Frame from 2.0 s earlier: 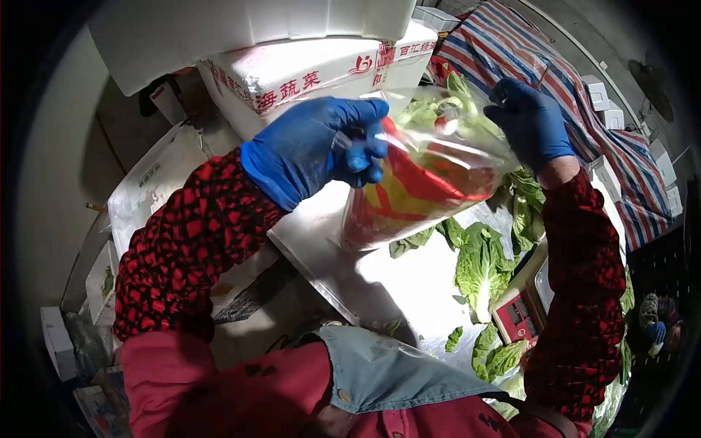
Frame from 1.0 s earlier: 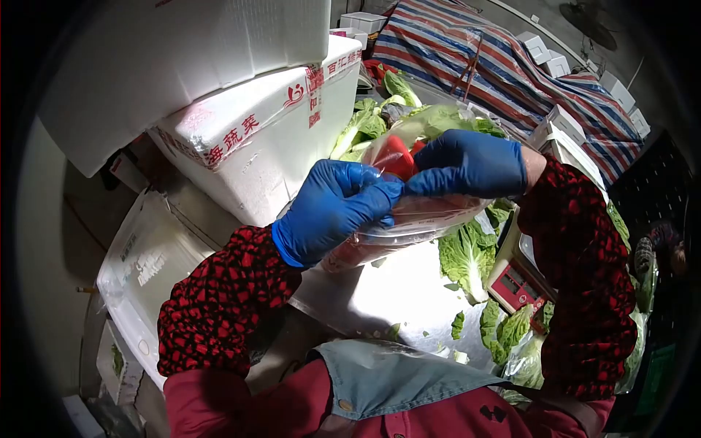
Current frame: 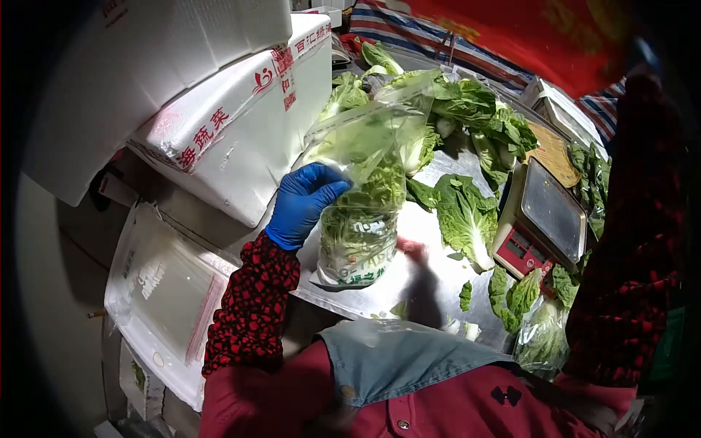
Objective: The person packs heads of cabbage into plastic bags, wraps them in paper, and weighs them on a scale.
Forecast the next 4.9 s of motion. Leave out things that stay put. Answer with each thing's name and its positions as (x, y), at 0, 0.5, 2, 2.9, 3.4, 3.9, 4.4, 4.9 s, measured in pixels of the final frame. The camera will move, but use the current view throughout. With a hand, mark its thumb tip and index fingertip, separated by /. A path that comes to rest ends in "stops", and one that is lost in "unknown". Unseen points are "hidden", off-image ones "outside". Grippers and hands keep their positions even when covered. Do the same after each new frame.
red woven wrapping sheet: (526, 33) (448, 234) (447, 244) stops
clear bag of cabbage: (359, 208) (362, 210) (371, 242) (401, 247) (405, 246) (411, 247) (393, 248) (374, 245)
left hand: (343, 189)/(345, 179) (342, 205)/(331, 197) (412, 275)/(416, 235) (457, 319)/(456, 288) (442, 296)/(440, 295) (470, 310)/(469, 306) (484, 308)/(480, 305) (482, 312)/(475, 296)

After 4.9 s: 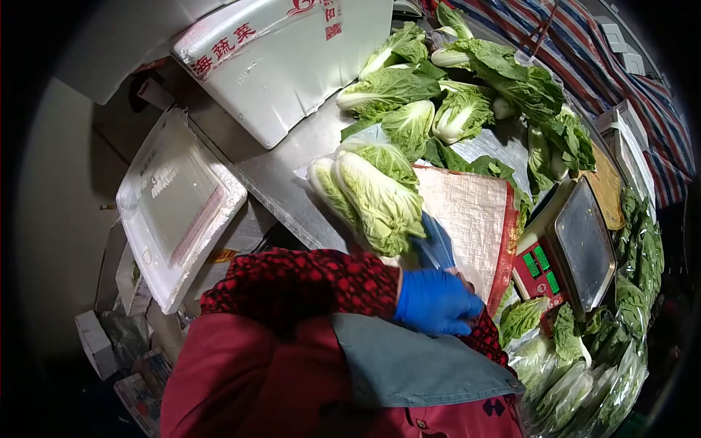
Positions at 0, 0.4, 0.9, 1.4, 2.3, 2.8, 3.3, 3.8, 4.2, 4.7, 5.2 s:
red woven wrapping sheet: (466, 219) (466, 219) (466, 219) (420, 232) (443, 223) stops
clear bag of cabbage: (372, 197) (381, 193) (381, 197) (371, 159) (363, 168) (351, 184) (347, 176) (356, 156) (359, 153) (362, 153) (366, 214)
left hand: (462, 319)/(463, 297) (385, 161)/(373, 136) (400, 177)/(407, 132) (390, 187)/(415, 159) (336, 281)/(340, 289) (336, 290)/(340, 298) (329, 275)/(330, 287) (331, 256)/(347, 224) (313, 183)/(321, 162) (332, 225)/(346, 214) (283, 192)/(291, 198)
right hand: (410, 237)/(417, 214) (405, 225)/(403, 209) (389, 220)/(390, 197) (418, 301)/(424, 281) (461, 271)/(460, 272) (356, 314)/(350, 296) (400, 331)/(409, 323) (458, 241)/(441, 216) (437, 175)/(437, 163) (413, 205)/(408, 199) (439, 214)/(430, 225)

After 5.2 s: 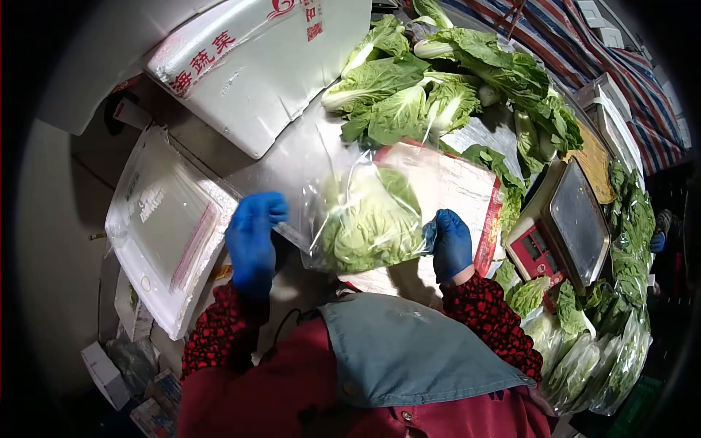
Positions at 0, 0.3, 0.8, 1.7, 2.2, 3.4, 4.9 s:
clear bag of cabbage: (367, 217) (364, 211) (396, 208) hidden hidden (541, 119) (600, 282)
left hand: (287, 211)/(295, 214) (403, 302)/(430, 254) (384, 213)/(386, 182) unknown
right hand: (440, 211)/(433, 223) (423, 224)/(421, 239) (347, 244)/(346, 216) unknown

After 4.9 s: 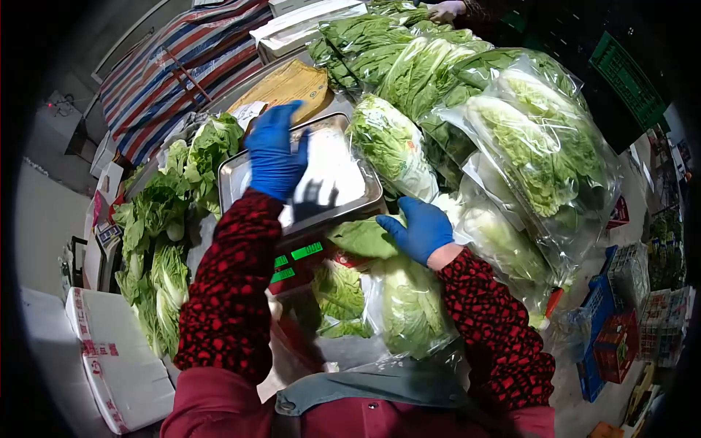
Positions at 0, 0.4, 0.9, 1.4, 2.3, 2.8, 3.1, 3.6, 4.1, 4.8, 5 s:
red woven wrapping sheet: (287, 350) (287, 350) (287, 350) (287, 350) (287, 350) (287, 350) (287, 350) (287, 350) (287, 350) (287, 350) (198, 370)
clear bag of cabbage: (394, 146) (394, 146) (374, 165) (389, 147) (383, 167) stops
red digital scale with steel tray: (307, 197) (294, 205) (264, 235) (289, 224) (279, 229) stops
small cabbage head: (170, 279) (170, 279) (170, 279) (170, 279) (142, 297) (160, 296) (160, 236) (246, 218) stops
broad-leafed cabbage head: (166, 323) (166, 323) (166, 323) (166, 323) (166, 323) (166, 323) (166, 323) (166, 323) (164, 310) (274, 174) (286, 180)
loose cabbage leaf with white stalk: (367, 238) (352, 290) stops
single green cabbage leaf: hidden hidden hidden hidden hidden (247, 262) (512, 314) hidden hidden hidden hidden
left hand: (309, 137)/(302, 115) (216, 210)/(224, 207) (189, 250)/(195, 243) (205, 235)/(221, 233) (179, 323)/(177, 297) (224, 338)/(209, 305) (198, 264)/(196, 240) (196, 270)/(171, 263) (165, 319)/(158, 309) (191, 333)/(173, 316) (223, 337)/(209, 316)
right hand: (378, 220)/(401, 210) (338, 212)/(354, 192) (337, 196)/(333, 162) (355, 161)/(351, 146) (242, 331)/(219, 292) (251, 308)/(247, 298) (443, 313)/(442, 291) (395, 335)/(382, 309) (292, 345)/(286, 327) (274, 241)/(299, 191) (303, 234)/(311, 182)

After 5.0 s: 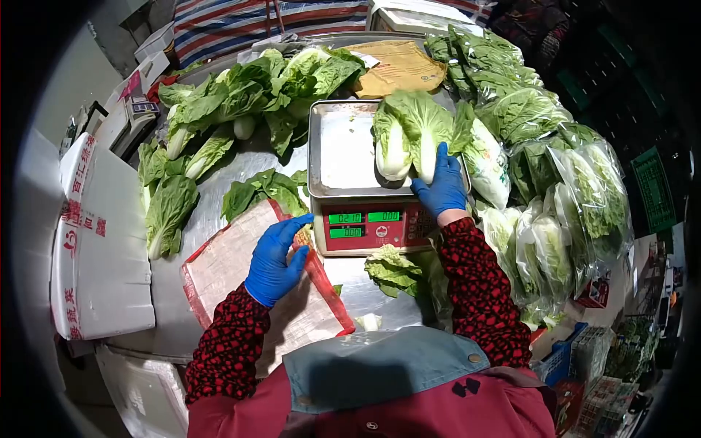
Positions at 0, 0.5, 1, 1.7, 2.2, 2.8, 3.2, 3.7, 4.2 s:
red woven wrapping sheet: (246, 279) (269, 294) (252, 295) (215, 284) (215, 284) (215, 284) (227, 297) (229, 284) (257, 300)
small cabbage head: (392, 140) (392, 140) (392, 140) (394, 137) (321, 148) (198, 335) (207, 315) (210, 294) hidden
broad-leafed cabbage head: (427, 131) (433, 137) (433, 137) (435, 131) (397, 150) (210, 304) (222, 296) (233, 285) hidden
bunch of cabbage leaf scraps: (393, 270) (385, 267) (449, 300) hidden hidden hidden hidden hidden hidden
left hand: (302, 247)/(306, 216) (267, 250)/(261, 226) (248, 214)/(247, 200) (409, 146)/(375, 128) (344, 189)/(324, 154) (231, 339)/(201, 330) (244, 318)/(205, 317) (242, 313)/(209, 295) (218, 318)/(197, 298)
right hand: (417, 182)/(447, 144) (386, 298)/(390, 262) (486, 307)/(485, 281) (438, 163)/(461, 152) (412, 159)/(396, 144) (235, 327)/(237, 297) (272, 308)/(253, 284) (281, 300)/(275, 296) (243, 295)/(244, 290)

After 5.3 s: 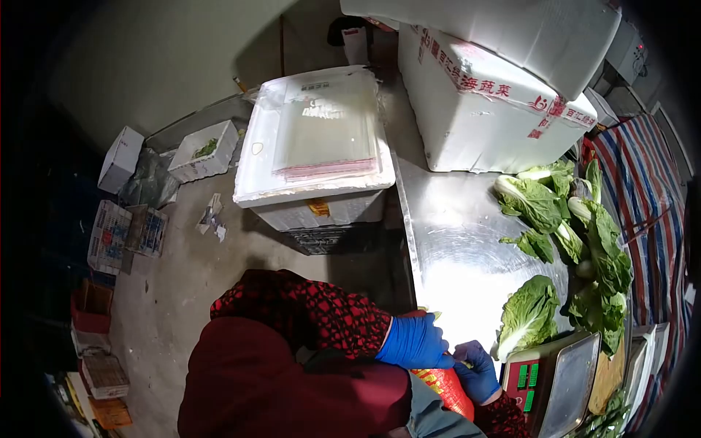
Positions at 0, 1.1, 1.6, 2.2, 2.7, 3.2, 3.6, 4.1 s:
red woven wrapping sheet: (441, 389) (392, 228) (384, 193) (460, 221) (521, 284) (497, 301) (601, 267) (600, 239)
clear printed plastic bag: (325, 131) (328, 126) (323, 104) (434, 144) (514, 223) (529, 246) (580, 263) (577, 253)
left hand: (425, 361)/(445, 358) (328, 137)/(328, 139) (353, 148)/(352, 147) (434, 197)/(428, 177) (501, 310)/(502, 307) (496, 292)/(494, 304) (580, 198)/(572, 247) (584, 178)/(581, 233)
right hand: (451, 367)/(455, 355) (398, 264)/(415, 220) (384, 220)/(390, 183) (448, 255)/(495, 228) (498, 301)/(532, 308) (504, 324)/(518, 317) (654, 283)/(635, 268) (630, 255)/(629, 252)

